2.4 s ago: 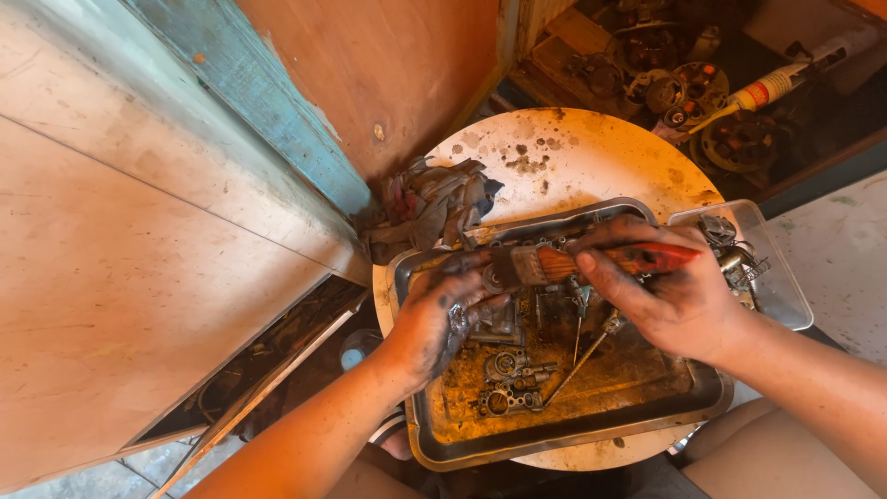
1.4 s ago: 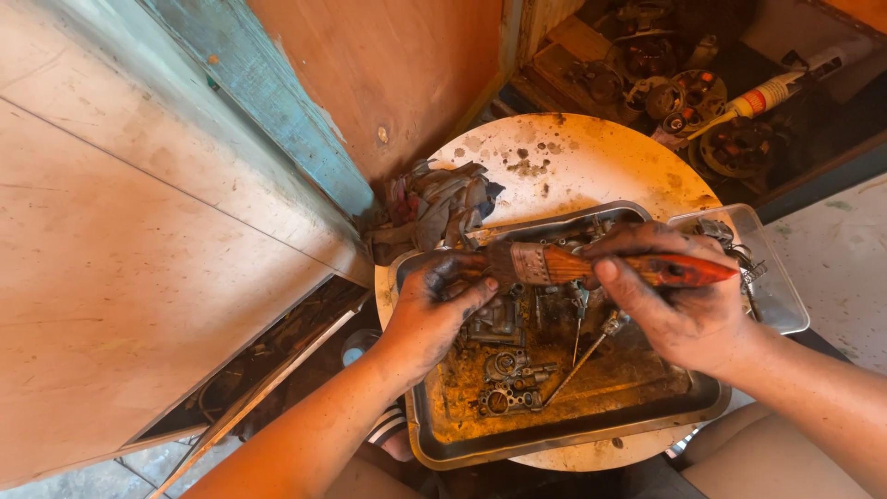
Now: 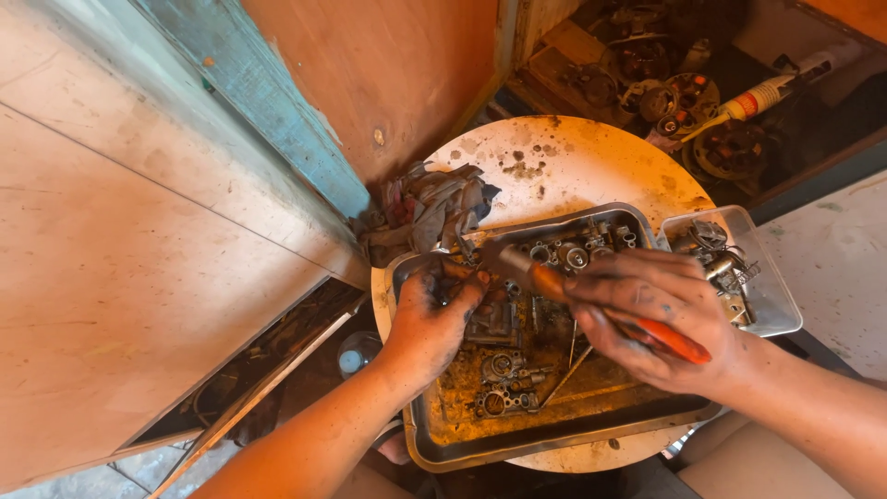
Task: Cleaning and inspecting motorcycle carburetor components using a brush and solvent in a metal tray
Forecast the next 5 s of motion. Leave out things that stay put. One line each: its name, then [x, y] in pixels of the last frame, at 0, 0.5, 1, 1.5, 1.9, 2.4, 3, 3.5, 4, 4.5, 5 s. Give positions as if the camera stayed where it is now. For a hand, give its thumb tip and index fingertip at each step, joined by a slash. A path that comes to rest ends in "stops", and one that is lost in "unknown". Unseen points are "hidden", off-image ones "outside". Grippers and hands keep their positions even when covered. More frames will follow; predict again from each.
paintbrush with orange-red handle: [589, 302] [571, 307] [564, 302] [568, 293] [578, 283] [577, 291] [573, 286] [566, 296] [569, 301] [575, 299] [610, 279]
left hand: [480, 280]/[473, 278] [480, 293]/[473, 260] [488, 286]/[488, 269] [482, 276]/[481, 257] [487, 280]/[484, 267] [494, 281]/[485, 274] stops
right hand: [571, 311]/[574, 295] [562, 327]/[558, 302] [561, 319]/[561, 298] [565, 308]/[558, 284] [571, 300]/[566, 274] [565, 299]/[564, 280] [563, 297]/[562, 283] [550, 306]/[552, 294] [550, 315]/[548, 302] [558, 315]/[555, 299] [616, 288]/[608, 283]

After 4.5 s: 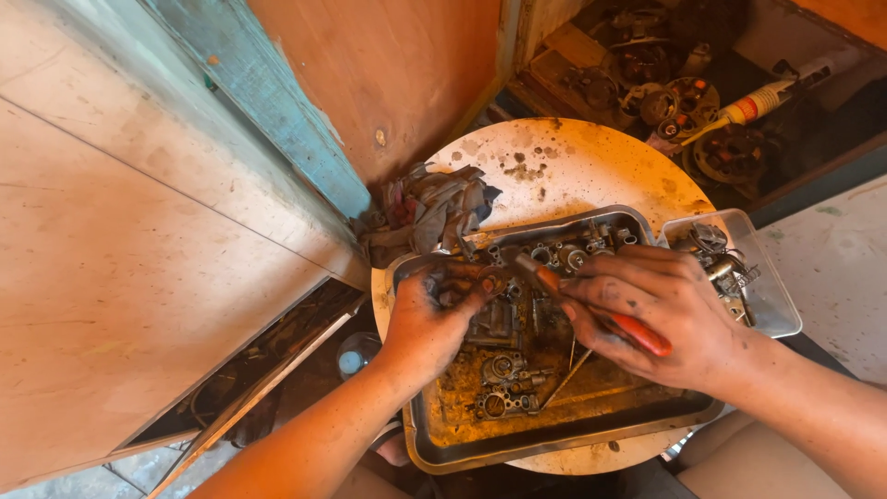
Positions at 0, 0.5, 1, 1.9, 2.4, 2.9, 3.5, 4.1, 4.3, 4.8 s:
paintbrush with orange-red handle: [579, 299] [614, 280] [577, 277] [591, 284] [600, 294] [567, 326] [560, 313] [559, 306] [597, 266] [582, 323]
small round dark metal cap: [474, 280] [469, 282] [470, 288] [469, 283] [466, 289] [466, 298] [468, 297] [473, 297] [469, 295] [448, 336]
left hand: [494, 285]/[487, 279] [481, 285]/[486, 276] [471, 299]/[486, 295] [484, 286]/[486, 268] [432, 245]/[489, 273] [427, 241]/[514, 260] [433, 243]/[506, 264] [447, 245]/[519, 277] [458, 253]/[505, 286] [429, 366]/[452, 325]
right hand: [561, 315]/[559, 300] [620, 289]/[612, 284] [578, 291]/[564, 275] [576, 290]/[578, 276] [608, 305]/[603, 297] [559, 336]/[557, 320] [558, 326]/[554, 307] [559, 324]/[550, 300] [587, 284]/[583, 272] [597, 321]/[588, 314]

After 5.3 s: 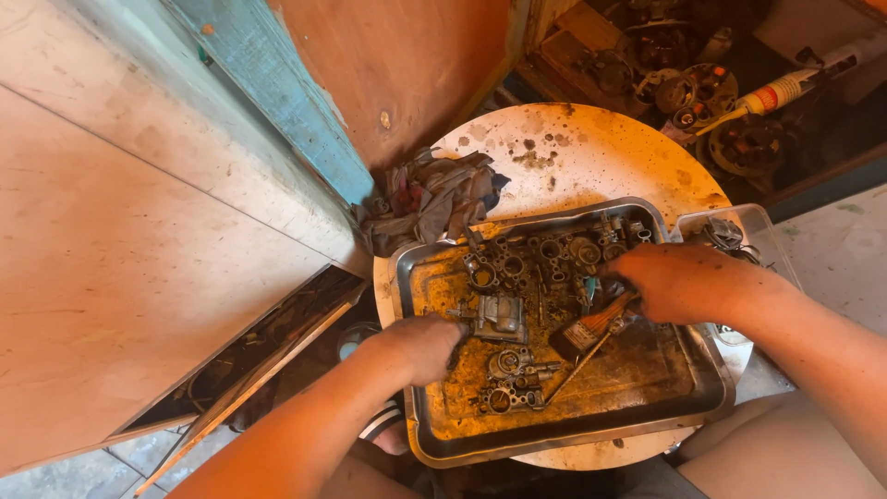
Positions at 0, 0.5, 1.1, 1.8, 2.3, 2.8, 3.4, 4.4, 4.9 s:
paintbrush with orange-red handle: [603, 319] [599, 328] [598, 333] [599, 323] [549, 313] [489, 311] [540, 239] [577, 309] [569, 259]
grimy carburetor body: [493, 266] [493, 266] [496, 269] [481, 248] [471, 218] [408, 256] [448, 325] [471, 223] [480, 223]
square metal float bowl: [499, 317] [499, 317] [499, 317] [499, 317] [499, 317] [474, 300] [490, 287] stops
left hand: [433, 367]/[453, 350] [488, 264]/[446, 253] [497, 264]/[459, 233] [484, 244]/[459, 216] [449, 211]/[429, 197] [398, 259]/[380, 236] [443, 330]/[428, 298] [446, 260]/[421, 237] [455, 266]/[429, 251]
right hand: [639, 306]/[600, 274] [640, 321]/[600, 300] [649, 325]/[606, 314] [596, 343]/[591, 332] [555, 328]/[532, 295] [481, 334]/[493, 296] [521, 237]/[519, 231] [597, 289]/[579, 292] [614, 223]/[576, 238]

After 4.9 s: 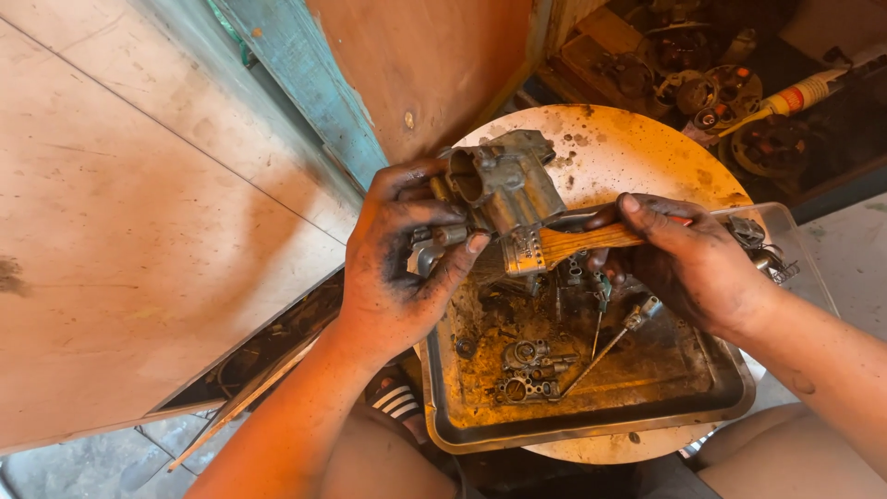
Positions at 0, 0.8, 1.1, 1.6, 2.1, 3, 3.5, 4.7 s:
paintbrush with orange-red handle: [582, 240] [587, 235] [587, 234] [604, 302] [579, 298] [562, 310] [571, 303] [636, 242]
grimy carburetor body: [496, 191] [503, 203] [501, 202] [464, 201] [487, 230] [499, 240] [502, 247] [501, 272]
left hand: [473, 234]/[450, 218] [479, 253]/[467, 233] [479, 248]/[462, 230] [457, 218]/[439, 211] [491, 239]/[476, 222] [507, 248]/[493, 233] [505, 247]/[490, 239] [488, 277]/[487, 256]
right hand: [626, 205]/[589, 220] [628, 201]/[597, 210] [628, 200]/[599, 218] [625, 338]/[626, 299] [591, 337]/[573, 285] [565, 333]/[558, 299] [573, 314]/[563, 299] [691, 186]/[662, 208]

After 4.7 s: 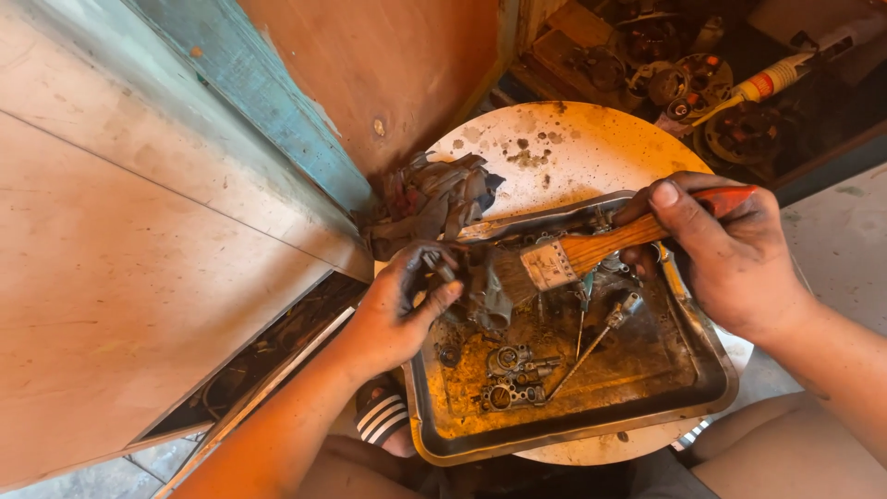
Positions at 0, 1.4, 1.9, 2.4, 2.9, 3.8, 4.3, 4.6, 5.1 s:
paintbrush with orange-red handle: [610, 243] [609, 224] [656, 273] [588, 334] stops
grimy carburetor body: [471, 284] [471, 312] [481, 301] [487, 307] [476, 311] [480, 310] [483, 311] [488, 317] [488, 317]
left hand: [457, 291]/[456, 269] [497, 309]/[485, 287] [498, 326]/[493, 285] [483, 336]/[486, 304] [470, 321]/[452, 310] [487, 304]/[477, 292] [486, 300]/[480, 274] [505, 305]/[511, 286] [684, 345]/[694, 318]
right hand: [653, 189]/[627, 211] [620, 203]/[623, 215] [648, 280]/[666, 276] [659, 293]/[645, 268] [784, 268]/[775, 246] [809, 235]/[771, 227] [793, 250]/[777, 240] [744, 243]/[746, 205] [774, 236]/[765, 225]

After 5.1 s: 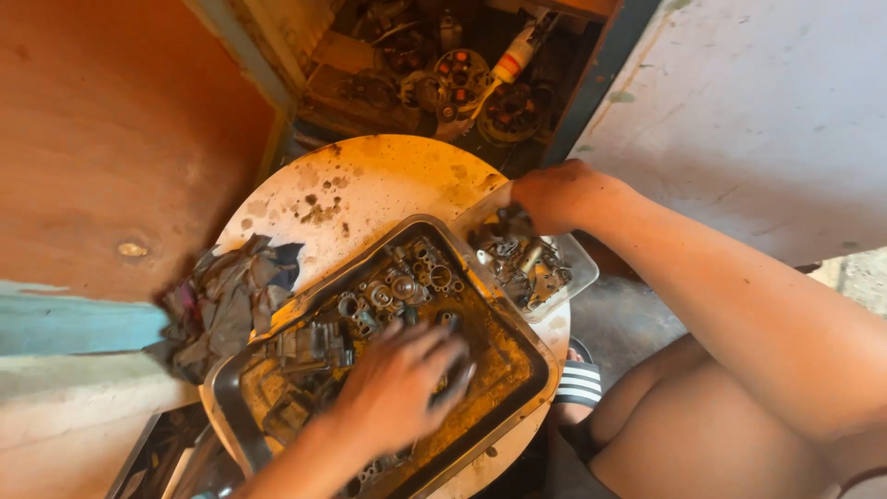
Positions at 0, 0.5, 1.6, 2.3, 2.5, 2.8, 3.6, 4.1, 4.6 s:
handful of small metal fittings: hidden hidden [477, 278] [497, 282] [505, 285] [442, 265] [516, 297] [437, 266] [330, 355]
dark metal flange: hidden hidden [522, 230] [506, 219] [513, 211] [519, 207] [490, 227] [460, 248] [353, 351]
left hand: [461, 379]/[467, 345] [498, 246]/[502, 208] [490, 285]/[483, 270] [504, 296]/[492, 273] [505, 297]/[498, 269] [474, 271]/[444, 242] [536, 316]/[524, 300] [476, 275]/[439, 249] [333, 358]/[308, 319]
right hand: [520, 229]/[517, 216] [534, 219]/[528, 210] [530, 257]/[519, 243] [525, 239]/[486, 190] [516, 230]/[498, 217] [529, 224]/[507, 211] [489, 218]/[490, 224] [460, 245]/[459, 256] [353, 397]/[301, 342]

